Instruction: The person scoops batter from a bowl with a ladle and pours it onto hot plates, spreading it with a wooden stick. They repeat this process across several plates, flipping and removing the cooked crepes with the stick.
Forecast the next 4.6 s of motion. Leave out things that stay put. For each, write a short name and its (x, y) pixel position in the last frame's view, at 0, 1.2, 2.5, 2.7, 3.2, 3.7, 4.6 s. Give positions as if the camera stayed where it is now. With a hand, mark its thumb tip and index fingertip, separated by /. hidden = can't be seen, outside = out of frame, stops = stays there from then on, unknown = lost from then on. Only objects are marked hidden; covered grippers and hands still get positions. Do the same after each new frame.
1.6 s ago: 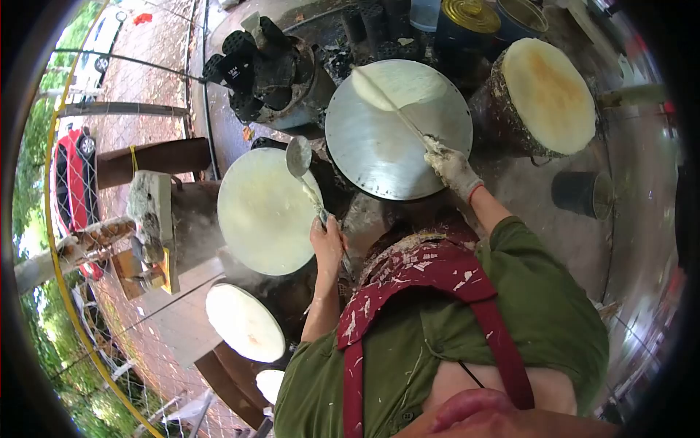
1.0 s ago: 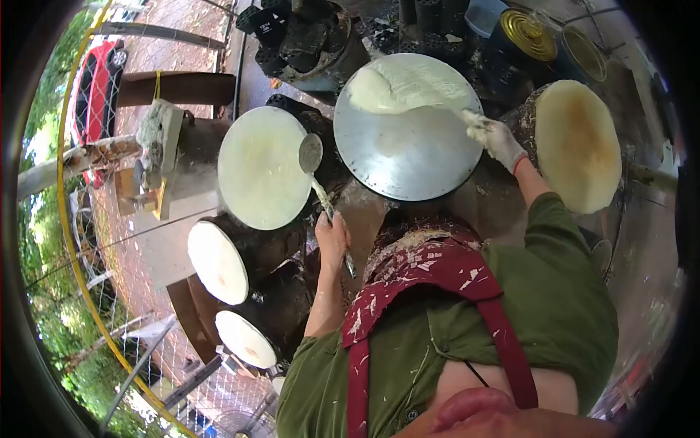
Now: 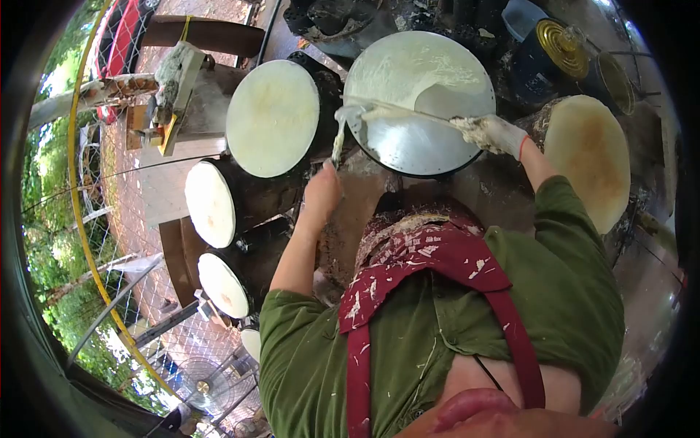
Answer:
metal ladle: (338, 142) (303, 222) (357, 217) (367, 205) (420, 105) (401, 156) (269, 235)
long flat wooden stick: (413, 114) (417, 155) (448, 113) (485, 152) (469, 155) (453, 154) (456, 190)
left hand: (333, 174)/(329, 173) (315, 244)/(315, 250) (372, 246)/(371, 253) (381, 234)/(381, 242) (423, 118)/(421, 123) (405, 169)/(403, 172) (274, 248)/(281, 254)
right hand: (471, 126)/(460, 133) (426, 199)/(436, 196) (478, 163)/(482, 145) (494, 200)/(487, 188) (496, 212)/(490, 198) (467, 206)/(465, 197) (444, 227)/(448, 207)

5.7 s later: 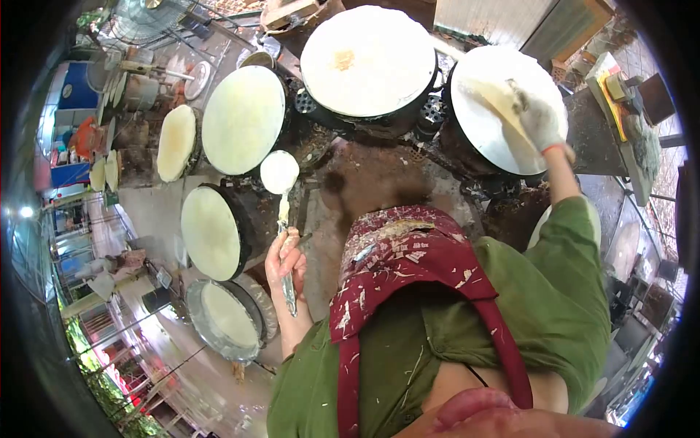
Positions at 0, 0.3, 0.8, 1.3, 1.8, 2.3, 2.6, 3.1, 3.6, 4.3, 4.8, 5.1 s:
metal ladle: (283, 210) (273, 196) (215, 189) (221, 185) (222, 188) (208, 195) (219, 195) (319, 226) (352, 353) (255, 323) (258, 299) (274, 306)
long flat wooden stick: (481, 69) (514, 8) (278, 50) (267, 33) (318, 10) (272, 19) (344, 187) (486, 373) (506, 402) (469, 370) (295, 292) (296, 295)
large round crepe: (498, 107) (528, 55) (350, 53) (347, 50) (365, 60) (309, 70) (312, 237) (428, 413) (485, 432) (452, 402) hidden hidden
large round crepe: (367, 61) (367, 61) (367, 61) (360, 68) (351, 76) (341, 86) (384, 189) hidden hidden hidden hidden hidden
left hand: (278, 236)/(290, 231) (267, 221)/(277, 216) (214, 207)/(222, 204) (220, 207)/(227, 198) (221, 215)/(226, 201) (209, 215)/(217, 211) (216, 210)/(224, 213) (297, 231)/(313, 233) (331, 358)/(341, 357) (257, 332)/(261, 325) (264, 308)/(265, 309) (276, 310)/(283, 314)
right hand: (520, 104)/(513, 84) (542, 28)/(533, 11) (328, 55)/(325, 51) (311, 55)/(312, 44) (365, 10)/(352, 2) (336, 28)/(325, 10) (353, 289)/(367, 260) outside (480, 419)/(488, 417) (444, 374)/(456, 377) (323, 323)/(317, 309) (322, 324)/(318, 306)

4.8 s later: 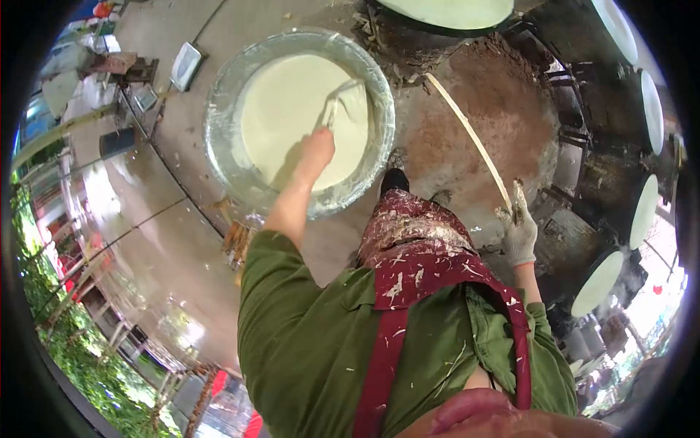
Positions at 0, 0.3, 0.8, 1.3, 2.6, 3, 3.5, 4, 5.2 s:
metal ladle: (330, 114) (339, 143) (388, 205) (242, 181) hidden hidden hidden hidden hidden
long flat wooden stick: (477, 140) (445, 144) (436, 200) (495, 78) hidden hidden hidden hidden (606, 13)
left hand: (332, 135)/(323, 138) (341, 151)/(342, 165) (383, 214)/(402, 218) (226, 172)/(256, 174) unknown
right hand: (503, 211)/(519, 185) (483, 211)/(492, 181) (493, 241)/(487, 229) (533, 163)/(526, 138) (642, 72)/(640, 70) (620, 42)/(619, 40) (617, 34)/(614, 32) unknown

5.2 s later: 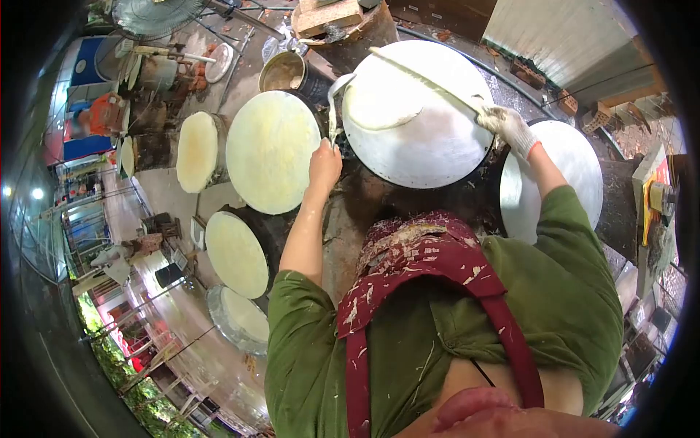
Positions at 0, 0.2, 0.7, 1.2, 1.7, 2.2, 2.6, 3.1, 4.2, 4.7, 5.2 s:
metal ladle: (332, 123) (336, 141) (337, 184) (271, 206) (305, 224) (338, 224) (348, 227) (365, 193) (364, 158) (574, 216) (586, 164)
long flat wooden stick: (432, 84) (410, 112) (406, 150) (413, 163) (430, 174) (430, 164) (455, 76) (473, 176) (438, 178) (589, 254) (578, 221)
left hand: (335, 147)/(329, 149) (334, 169)/(327, 168) (334, 209)/(330, 207) (279, 229)/(280, 235) (315, 247)/(315, 253) (348, 250)/(347, 257) (354, 254)/(355, 259) (372, 217)/(371, 223) (364, 141)/(361, 151) (577, 222)/(567, 225) (573, 200)/(570, 190)
right hand: (484, 118)/(482, 114) (468, 138)/(464, 136) (415, 204)/(409, 199) (400, 196)/(403, 195) (435, 202)/(436, 204) (460, 214)/(469, 200) (463, 117)/(470, 106) (486, 213)/(477, 212) (422, 213)/(432, 200) (544, 290)/(553, 285) (545, 257)/(548, 251)

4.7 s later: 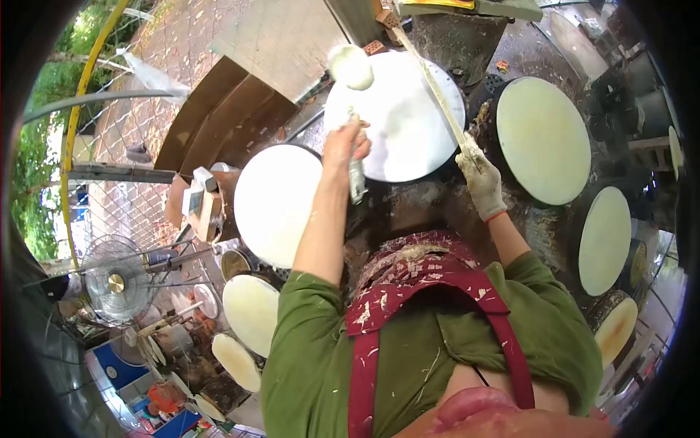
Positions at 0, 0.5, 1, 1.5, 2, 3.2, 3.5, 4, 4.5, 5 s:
metal ladle: (353, 118) (322, 92) (305, 170) (317, 182) (332, 206) (390, 201) (320, 197) (314, 246) (354, 232) (376, 216)
long flat wooden stick: (435, 91) (422, 93) (427, 102) (416, 80) (394, 103) (448, 129) (346, 149) (408, 160) (406, 168) (451, 124)
left hand: (358, 116)/(366, 126) (356, 110)/(348, 111) (322, 188)/(325, 193) (336, 196)/(339, 203) (353, 220)/(358, 225) (398, 233)/(391, 234) (336, 224)/(338, 227) (330, 259)/(332, 265) (374, 248)/(377, 255) (398, 233)/(400, 237)
right hand: (460, 158)/(464, 144) (446, 142)/(446, 136) (456, 124)/(450, 124) (454, 107)/(451, 104) (442, 106)/(435, 107) (483, 140)/(470, 139) (380, 188)/(376, 189) (419, 184)/(421, 186) (453, 185)/(460, 187) (477, 143)/(477, 128)

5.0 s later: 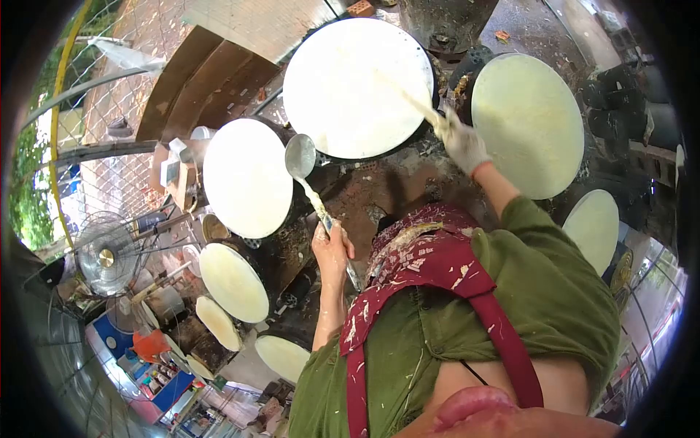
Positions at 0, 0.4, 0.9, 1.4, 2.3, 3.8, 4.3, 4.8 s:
metal ladle: (316, 203) (319, 213) (328, 157) (352, 100) (322, 161) (510, 318) (327, 389) (311, 407)
long flat wooden stick: (413, 102) (339, 36) (427, 87) (408, 117) (416, 105) (567, 254) (372, 304) (276, 338)
left hand: (337, 220)/(341, 224) (340, 233)/(345, 236) (346, 173)/(348, 183) (362, 112)/(363, 112) (311, 178)/(315, 179) (491, 330)/(503, 335) (337, 392)/(346, 392) (318, 409)/(319, 405)
right hand: (441, 125)/(445, 107) (385, 56)/(393, 51) (456, 113)/(446, 116) (435, 167)/(430, 158) (441, 151)/(434, 140) (557, 304)/(561, 290) (427, 311)/(416, 298) (306, 329)/(289, 325)

